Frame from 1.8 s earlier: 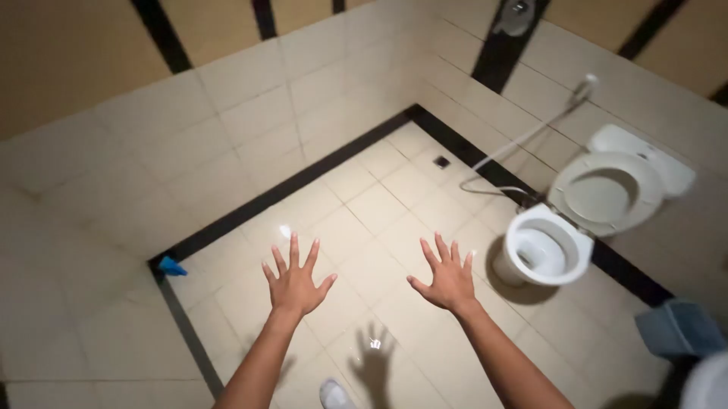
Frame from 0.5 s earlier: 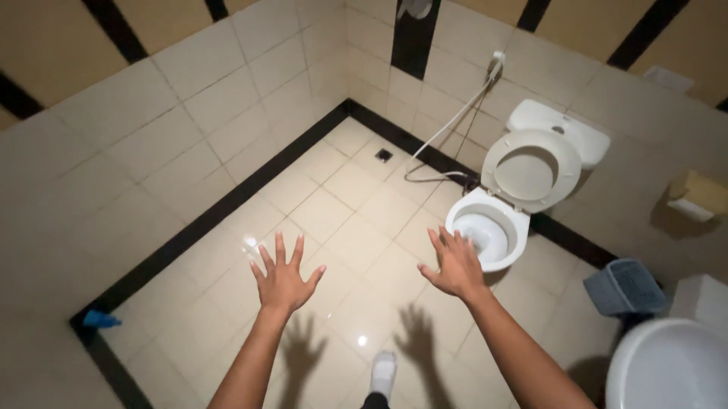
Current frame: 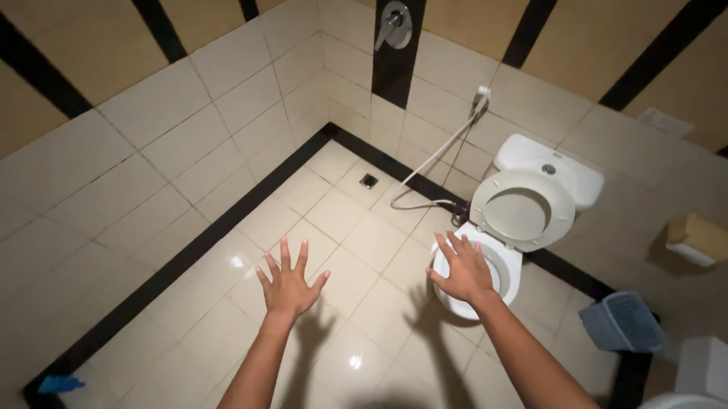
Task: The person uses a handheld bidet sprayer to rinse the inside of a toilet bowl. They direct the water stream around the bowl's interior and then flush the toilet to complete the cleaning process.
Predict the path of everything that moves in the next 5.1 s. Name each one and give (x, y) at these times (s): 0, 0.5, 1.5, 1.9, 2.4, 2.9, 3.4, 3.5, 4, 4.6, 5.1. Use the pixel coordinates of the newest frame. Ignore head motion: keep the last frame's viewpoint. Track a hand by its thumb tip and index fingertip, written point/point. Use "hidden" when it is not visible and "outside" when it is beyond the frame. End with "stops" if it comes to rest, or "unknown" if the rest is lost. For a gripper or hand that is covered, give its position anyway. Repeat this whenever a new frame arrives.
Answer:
white handheld bidet sprayer with hose: (482, 97) (482, 97) (482, 97) (482, 97) (483, 99) (489, 99) (491, 97) (486, 106) (478, 146) (476, 179) (446, 216)
left hand: (328, 274)/(304, 241) (362, 232)/(337, 204) (446, 167)/(425, 142) (467, 137)/(458, 114) (476, 122)/(480, 101) (481, 121)/(488, 97) (479, 120)/(486, 93) (473, 128)/(480, 102) (467, 150)/(467, 138) (460, 182)/(460, 170) (442, 212)/(450, 192)
right hand: (429, 272)/(438, 232) (464, 219)/(473, 182) (504, 149)/(509, 120) (490, 126)/(498, 103) (481, 112)/(487, 95) (488, 109)/(491, 96) (485, 108)/(487, 93) (481, 117)/(482, 102) (475, 158)/(472, 143) (470, 191)/(466, 174) (458, 223)/(438, 206)

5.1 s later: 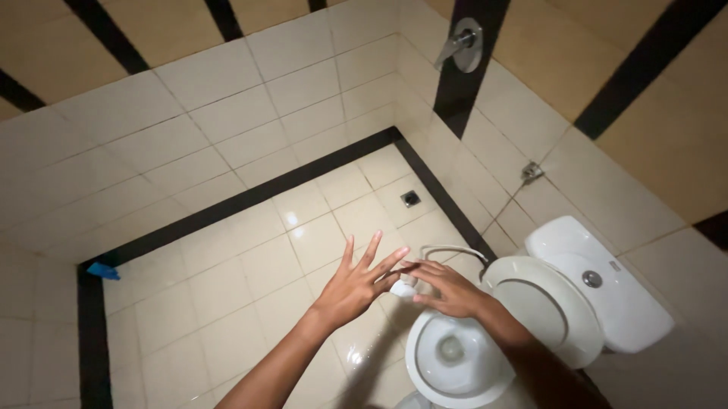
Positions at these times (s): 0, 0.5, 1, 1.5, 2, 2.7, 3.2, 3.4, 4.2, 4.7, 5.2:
white handheld bidet sprayer with hose: (404, 289) (346, 328) (342, 363) outside outside outside outside outside outside outside outside
left hand: (384, 289)/(404, 270) (309, 322)/(332, 313) (316, 370)/(330, 349) (344, 397)/(371, 381) outside/(402, 400) outside/(398, 403) outside/(397, 403) outside/(401, 399) outside/(402, 392) (385, 406)/(400, 390) outside/(419, 402)
right hand: (415, 302)/(406, 272) (348, 350)/(348, 325) (335, 378)/(347, 367) outside outside outside outside outside outside outside outside

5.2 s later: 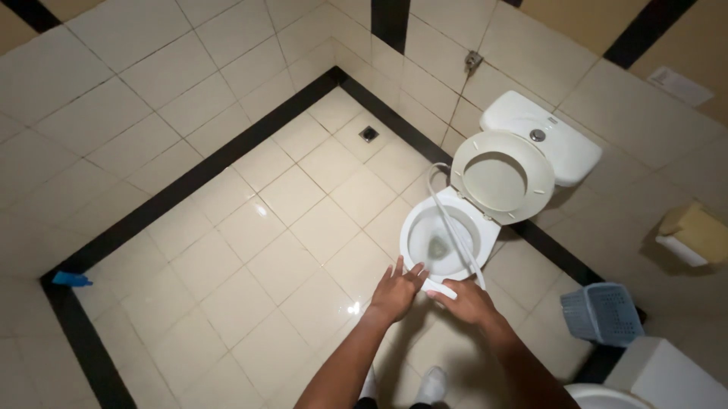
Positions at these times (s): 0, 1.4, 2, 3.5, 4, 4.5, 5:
white handheld bidet sprayer with hose: (439, 289) (518, 254) (536, 249) (495, 270) (465, 283) (444, 287) (443, 299)
left hand: (412, 287)/(425, 270) (484, 255)/(497, 235) (507, 248)/(520, 228) (467, 274)/(474, 254) (448, 293)/(447, 272) (426, 298)/(424, 278) (424, 309)/(423, 291)
right hand: (430, 293)/(437, 290) (508, 261)/(515, 256) (527, 254)/(530, 248) (488, 273)/(491, 272) (458, 289)/(465, 289) (437, 294)/(450, 297) (438, 305)/(440, 309)

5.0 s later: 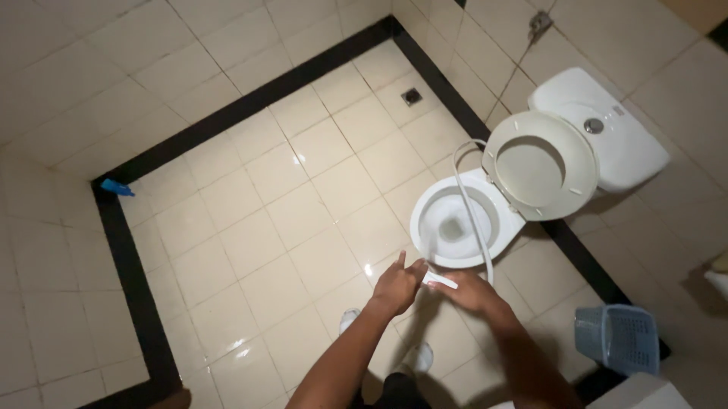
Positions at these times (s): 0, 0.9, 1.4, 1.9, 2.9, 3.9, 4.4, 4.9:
white handheld bidet sprayer with hose: (440, 279) (476, 296) (495, 295) (506, 295) (439, 280) (510, 306) (481, 312) (440, 291)
left hand: (419, 285)/(423, 267) (452, 292)/(460, 280) (468, 293)/(481, 278) (474, 297)/(492, 278) (409, 285)/(423, 265) (479, 301)/(494, 286) (446, 312)/(464, 295) (409, 293)/(423, 274)
right hand: (433, 284)/(436, 288) (468, 304)/(476, 303) (484, 298)/(498, 305) (494, 298)/(508, 303) (429, 286)/(441, 286) (497, 307)/(511, 312) (468, 315)/(479, 318) (428, 293)/(437, 297)

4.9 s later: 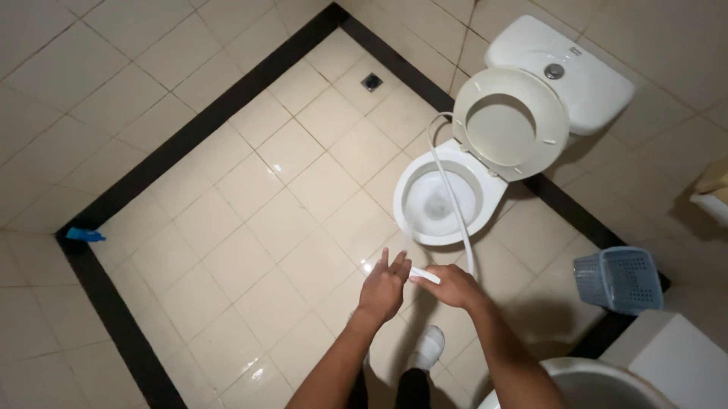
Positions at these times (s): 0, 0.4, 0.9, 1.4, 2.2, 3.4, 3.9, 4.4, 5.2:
white handheld bidet sprayer with hose: (425, 275) (427, 265) (461, 244) (501, 246) (485, 243) (498, 242) (511, 249) (484, 240) (448, 239)
left hand: (396, 283)/(407, 261) (396, 272)/(407, 250) (428, 248)/(443, 226) (471, 244)/(482, 226) (453, 243)/(467, 223) (468, 243)/(479, 223) (484, 246)/(492, 227) (454, 242)/(464, 223) (419, 247)/(426, 224)
right hand: (413, 280)/(424, 282) (413, 269)/(428, 273) (450, 248)/(461, 248) (487, 249)/(495, 244) (472, 246)/(482, 245) (486, 245)/(493, 243) (499, 251)/(509, 252) (472, 244)/(481, 244) (435, 245)/(450, 243)

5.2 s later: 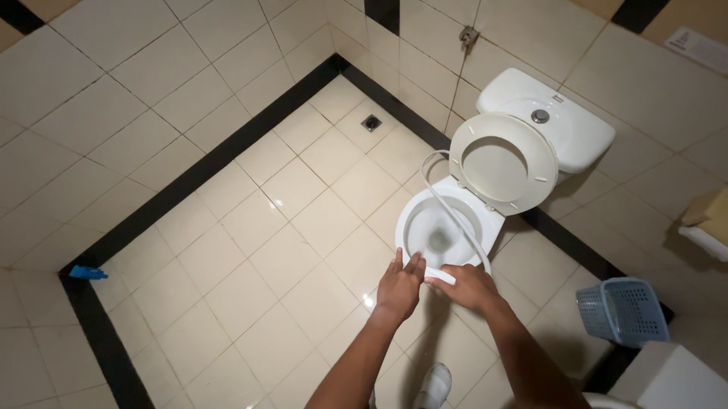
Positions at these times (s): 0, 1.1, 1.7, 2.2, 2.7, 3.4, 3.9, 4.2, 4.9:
white handheld bidet sprayer with hose: (440, 275) (489, 279) (473, 270) (441, 264) (436, 263) (485, 274) (494, 280) (474, 273) (429, 277)
left hand: (412, 282)/(420, 260) (459, 281)/(469, 260) (447, 273)/(454, 252) (413, 271)/(421, 250) (409, 269)/(417, 247) (454, 276)/(466, 255) (463, 280)/(476, 259) (444, 276)/(455, 256) (401, 282)/(411, 262)
right hand: (428, 280)/(443, 279) (476, 283)/(491, 283) (462, 274)/(476, 274) (428, 269)/(443, 267) (423, 267)/(438, 269) (473, 278)/(483, 276) (482, 283)/(494, 285) (461, 277)/(475, 277) (416, 281)/(432, 283)

